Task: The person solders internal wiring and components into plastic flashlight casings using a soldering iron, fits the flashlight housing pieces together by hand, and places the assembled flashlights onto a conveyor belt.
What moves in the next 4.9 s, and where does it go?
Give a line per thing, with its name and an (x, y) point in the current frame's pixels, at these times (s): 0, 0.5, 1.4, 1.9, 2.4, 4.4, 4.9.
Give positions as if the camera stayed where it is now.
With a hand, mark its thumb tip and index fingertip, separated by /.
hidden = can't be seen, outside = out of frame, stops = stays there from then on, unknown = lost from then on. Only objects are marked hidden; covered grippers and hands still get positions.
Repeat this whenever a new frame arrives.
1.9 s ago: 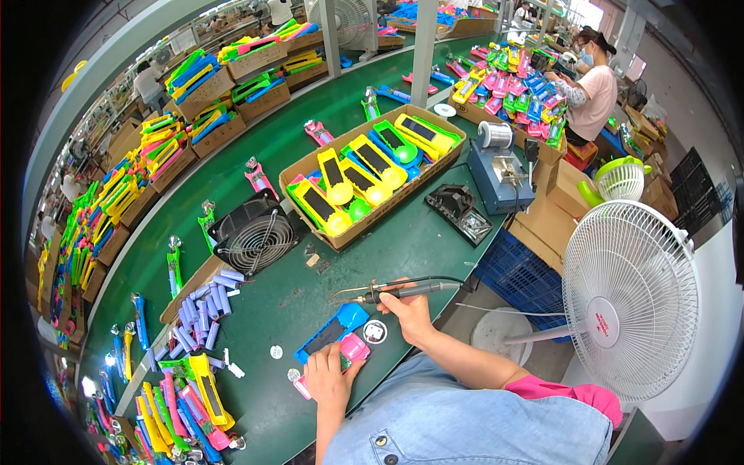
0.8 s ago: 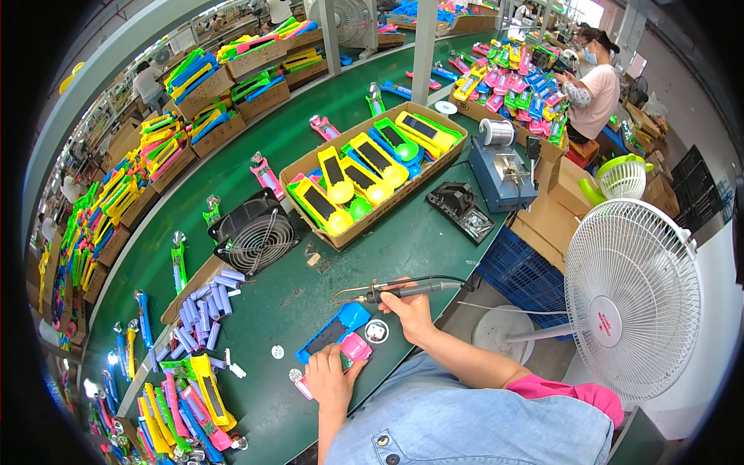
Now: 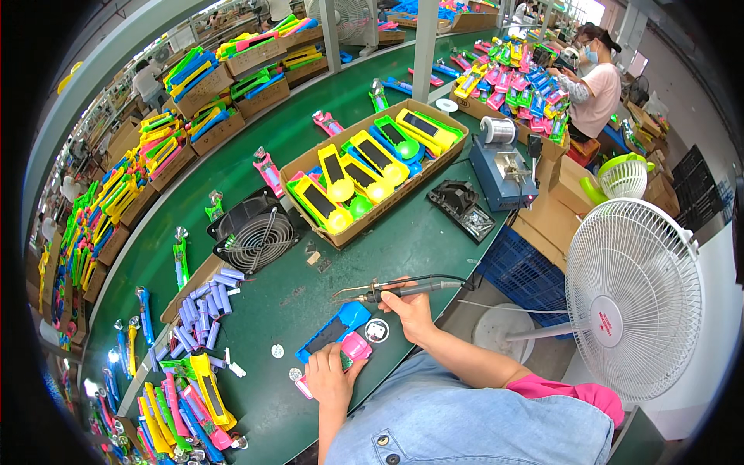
soldering iron: (399, 289) (400, 290) (398, 290) (402, 289) (394, 288) (390, 295) (384, 297)
left hand: (364, 362)/(338, 346) (363, 362)/(338, 346) (363, 361)/(338, 346) (366, 357)/(342, 345) (366, 362)/(343, 348) (349, 356)/(347, 348) (358, 350)/(356, 342)

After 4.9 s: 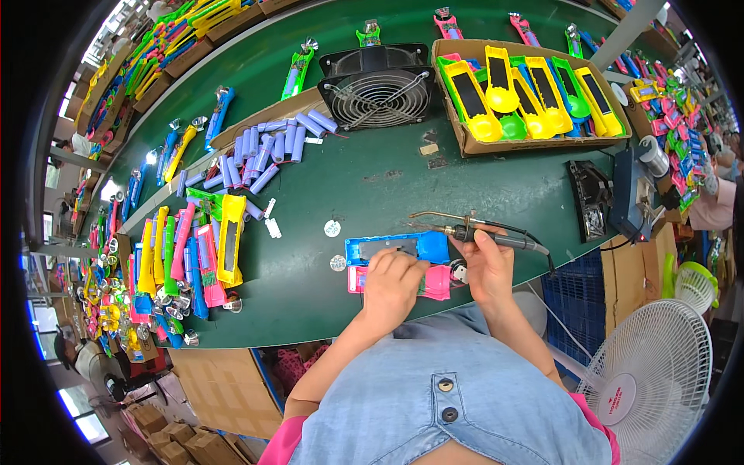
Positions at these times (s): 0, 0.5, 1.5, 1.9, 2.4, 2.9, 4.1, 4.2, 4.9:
soldering iron: (482, 236) (514, 239) (494, 246) (491, 246) (490, 246) (492, 246) (489, 246) (489, 246) (504, 250)
left hand: (421, 273)/(427, 265) (407, 254)/(409, 252) (401, 257)/(403, 253) stops
right hand: (478, 234)/(479, 225) (500, 240)/(506, 231) (473, 254)/(479, 240) (472, 252)/(477, 241) (471, 252)/(474, 240) (474, 252)/(478, 241) (471, 252)/(476, 242) (471, 251)/(476, 242) (486, 252)/(493, 241)

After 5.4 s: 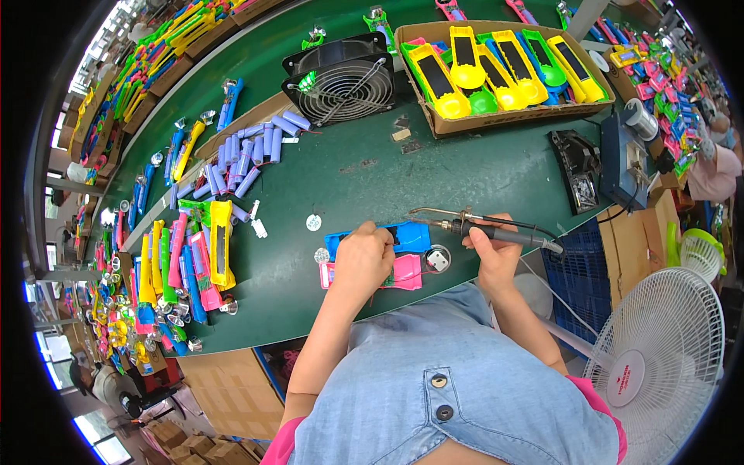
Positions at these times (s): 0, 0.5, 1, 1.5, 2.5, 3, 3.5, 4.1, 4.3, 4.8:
soldering iron: (486, 230) (489, 229) (489, 230) (471, 232) (463, 252) (419, 240) (471, 270) (463, 262) (463, 263) (472, 260)
pink flashlight body: (372, 273) (372, 273) (372, 273) (372, 273) (372, 273) (368, 258) stops
blue flashlight cover with solar panel: (378, 241) (378, 242) (357, 234) stops
left hand: (385, 246)/(386, 242) (384, 247)/(385, 243) (349, 296)/(361, 284) (372, 242)/(370, 231) (362, 309)/(373, 293) (383, 272)/(381, 268) (374, 265)/(369, 265) stops
right hand: (472, 233)/(479, 223) (476, 231)/(482, 221) (477, 229)/(482, 220) (473, 233)/(473, 220) (449, 261)/(453, 243) (412, 265)/(409, 233) (453, 271)/(461, 255) (446, 262)/(450, 252) (445, 262)/(449, 252) (459, 259)/(463, 242)

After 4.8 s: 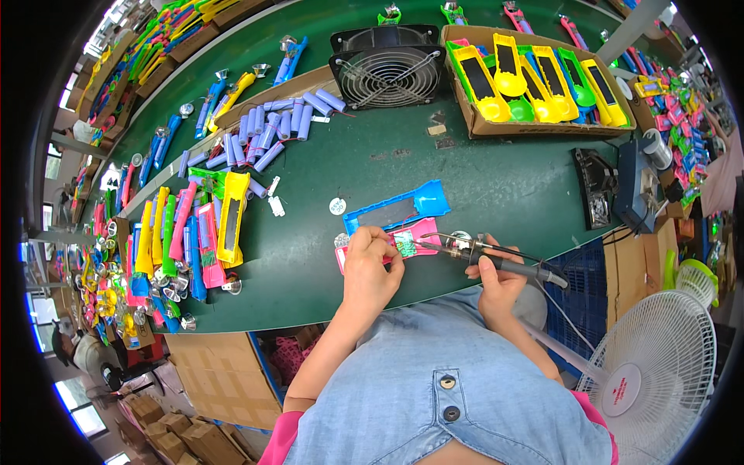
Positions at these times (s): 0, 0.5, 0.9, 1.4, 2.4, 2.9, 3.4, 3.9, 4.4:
soldering iron: (494, 262) (493, 264) (491, 264) (492, 264) (487, 265) (494, 264) (493, 264) (499, 263) (544, 235)
blue flashlight cover with solar panel: (394, 209) (394, 209) (394, 209) (394, 209) (394, 209) (394, 209) (394, 209) (389, 212) (393, 243)
left hand: (394, 255)/(390, 256) (380, 268)/(378, 261) (361, 292)/(368, 283) (396, 266)/(399, 257) (395, 269)/(400, 255) (396, 269)/(401, 255) (395, 267)/(401, 254) (338, 216)/(343, 196) (372, 269)/(350, 260)
right hand: (482, 259)/(487, 243) (483, 261)/(486, 245) (480, 261)/(485, 246) (479, 261)/(484, 249) (470, 264)/(475, 253) (477, 262)/(481, 251) (483, 261)/(487, 245) (491, 261)/(496, 248) (532, 230)/(538, 225)

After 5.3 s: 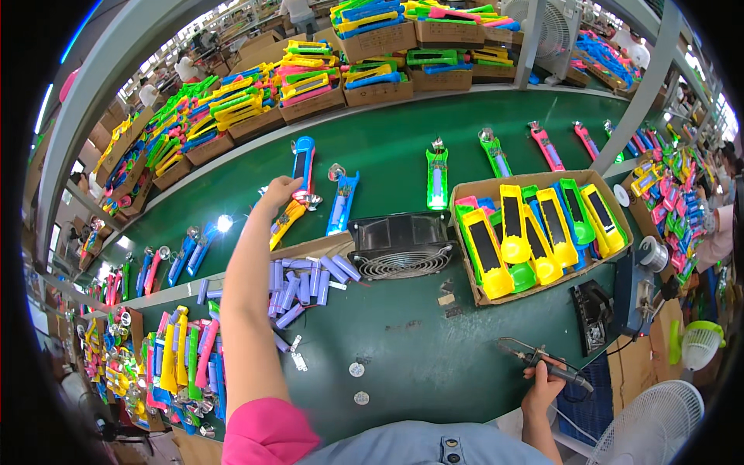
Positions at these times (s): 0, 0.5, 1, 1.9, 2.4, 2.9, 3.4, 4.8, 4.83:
soldering iron: (549, 365) (543, 371) (518, 224) (490, 383) (480, 404) (476, 384) (494, 392) (552, 238) (561, 235)
pink flashlight body: (305, 177) (324, 209) stops
blue flashlight cover with solar panel: (301, 166) (323, 195) stops
yellow flashlight body: (286, 221) (282, 194) (402, 407) (403, 412) stops
yellow flashlight cover with solar panel: (513, 221) (513, 221) (508, 219) (443, 385) (432, 390) (433, 386) (437, 388) (508, 346) (508, 346)
green flashlight cover with solar panel: (521, 273) (521, 273) (521, 273) (521, 273) (521, 273) (521, 273) (521, 273) (530, 252) (534, 255)
left hand: (305, 183)/(296, 187) (277, 219)/(273, 188) (404, 421)/(420, 399) (429, 417)/(431, 415) (393, 385)/(394, 383) (396, 384)/(397, 382) (396, 388)/(396, 386) (382, 392)/(382, 390) (383, 392)/(382, 390)
right hand: (541, 363)/(544, 357) (531, 367)/(540, 355) (518, 234)/(526, 209) (481, 382)/(486, 371) (462, 406)/(468, 396) (464, 383)/(465, 379) (479, 391)/(485, 383) (550, 239)/(551, 216) (557, 243)/(562, 218)

